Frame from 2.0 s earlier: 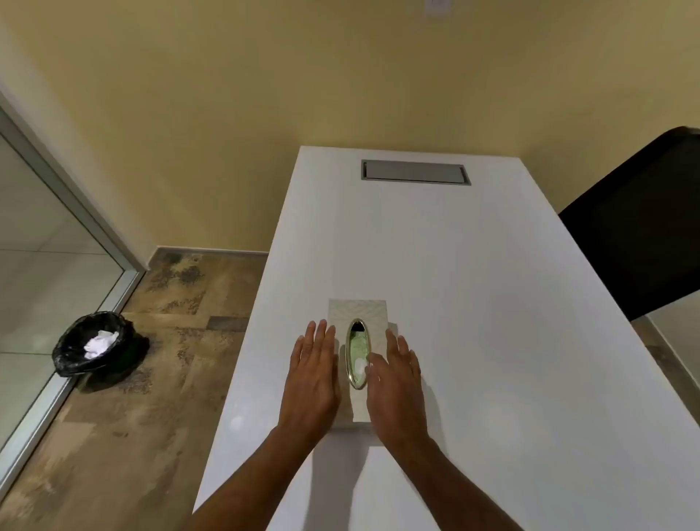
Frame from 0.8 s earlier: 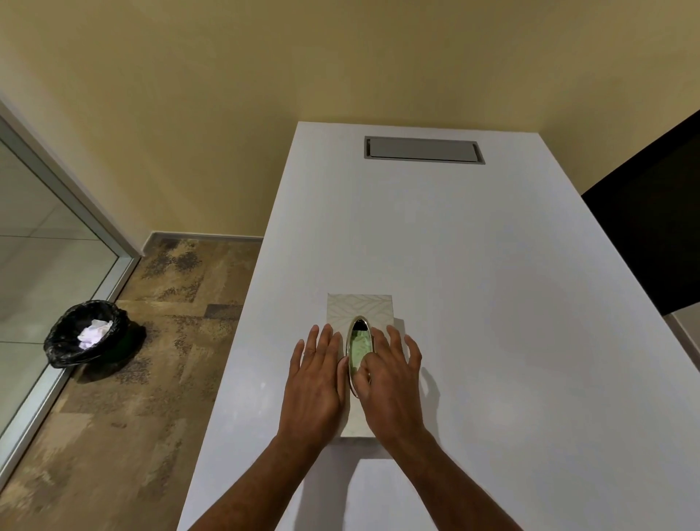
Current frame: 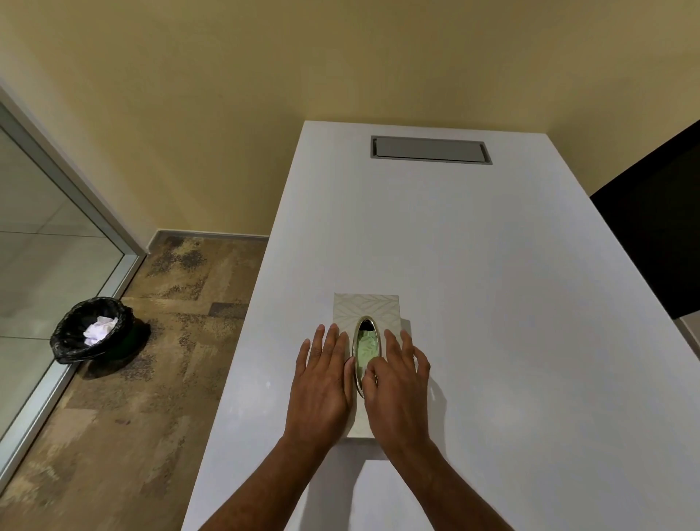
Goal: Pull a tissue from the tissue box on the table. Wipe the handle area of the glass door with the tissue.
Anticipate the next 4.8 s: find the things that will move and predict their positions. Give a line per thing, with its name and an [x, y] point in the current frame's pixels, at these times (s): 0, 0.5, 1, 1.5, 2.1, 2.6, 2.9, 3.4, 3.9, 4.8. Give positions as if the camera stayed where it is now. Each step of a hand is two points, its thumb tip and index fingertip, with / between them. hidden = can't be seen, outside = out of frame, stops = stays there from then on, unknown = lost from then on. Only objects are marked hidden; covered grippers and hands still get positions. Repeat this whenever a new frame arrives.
white tissue: [374, 371] [383, 366] [387, 351] [378, 366] [386, 349] [361, 322] [109, 355] hidden hidden hidden
left hand: [352, 361]/[345, 329] [353, 360]/[346, 329] [352, 360]/[345, 330] [352, 360]/[345, 329] [350, 360]/[338, 319] [279, 314]/[239, 250] outside unknown
right hand: [367, 375]/[370, 380] [370, 363]/[375, 362] [416, 339]/[410, 342] [380, 366]/[390, 352] [400, 347]/[400, 350] [384, 331]/[373, 297] [153, 344]/[111, 289] unknown

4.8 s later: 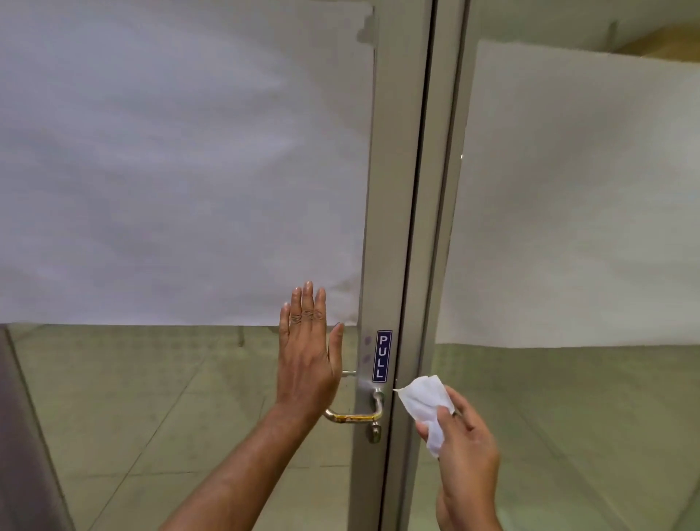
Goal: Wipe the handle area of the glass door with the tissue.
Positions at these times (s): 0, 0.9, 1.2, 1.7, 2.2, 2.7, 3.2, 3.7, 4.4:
white tissue: [427, 406] [402, 370] [406, 356] [372, 332] [365, 368] [366, 344] [368, 328] [363, 360] [362, 364]
left hand: [335, 326]/[317, 289] [346, 309]/[334, 283] [346, 304]/[333, 278] [341, 304]/[334, 279] stops
right hand: [439, 415]/[439, 389] [411, 370]/[411, 356] [418, 358]/[418, 344] [364, 360]/[367, 334] [367, 402]/[363, 371] [357, 382]/[363, 348] [359, 366]/[364, 333] [361, 395]/[362, 366] [368, 398]/[362, 369]

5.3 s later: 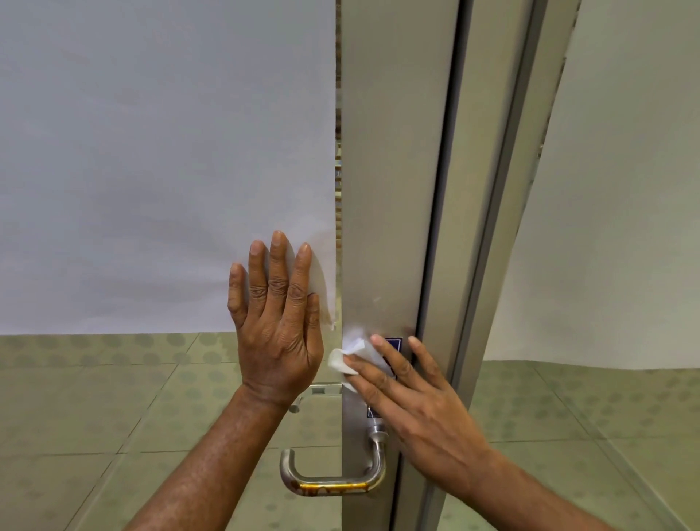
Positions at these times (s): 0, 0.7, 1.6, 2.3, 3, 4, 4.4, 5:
white tissue: [352, 357] [346, 336] [357, 344] [359, 354] [360, 316] [367, 290] [353, 373] [402, 457]
right hand: [387, 399]/[351, 354] [361, 363]/[348, 338] [374, 360]/[360, 327] [355, 397]/[356, 350] [357, 354]/[360, 310] [360, 325]/[378, 277] [371, 386]/[349, 368] [412, 483]/[394, 454]

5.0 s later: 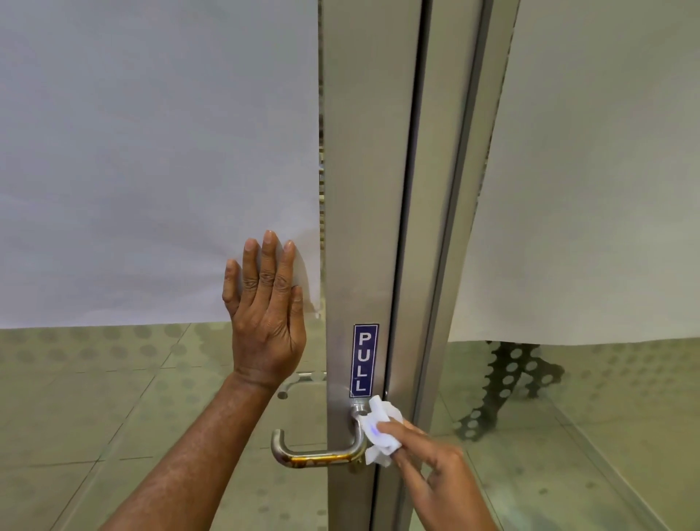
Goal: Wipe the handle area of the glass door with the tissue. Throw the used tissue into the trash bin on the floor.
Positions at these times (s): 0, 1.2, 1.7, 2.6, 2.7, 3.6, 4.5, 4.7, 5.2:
white tissue: [381, 429] [291, 430] [337, 443] [259, 441] [267, 442] [360, 434] [381, 520] outside outside
left hand: [286, 282]/[276, 240] [286, 288]/[276, 245] [286, 287]/[277, 244] [288, 289]/[279, 247] [287, 288]/[278, 246] [289, 288]/[279, 246] [339, 468]/[337, 413] outside outside
right hand: [389, 452]/[373, 426] [286, 464]/[281, 416] [353, 472]/[323, 443] [278, 430]/[276, 432] [281, 433]/[281, 442] [378, 479]/[348, 434] outside/[389, 495] outside outside

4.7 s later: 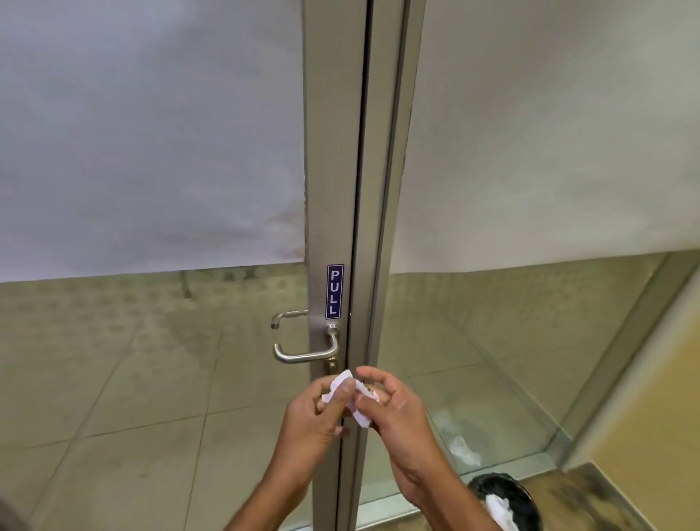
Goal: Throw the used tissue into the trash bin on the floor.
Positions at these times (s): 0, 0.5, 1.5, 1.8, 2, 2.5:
white tissue: [350, 394] outside outside [583, 515] [566, 504] [532, 505]
left hand: [353, 384]/[357, 383] outside outside [573, 507]/[575, 508] [569, 500]/[561, 503] [525, 501]/[528, 504]
right hand: [351, 397]/[355, 374] outside/[448, 526] outside [595, 525]/[599, 521] [576, 510]/[578, 507] [542, 512]/[544, 508]

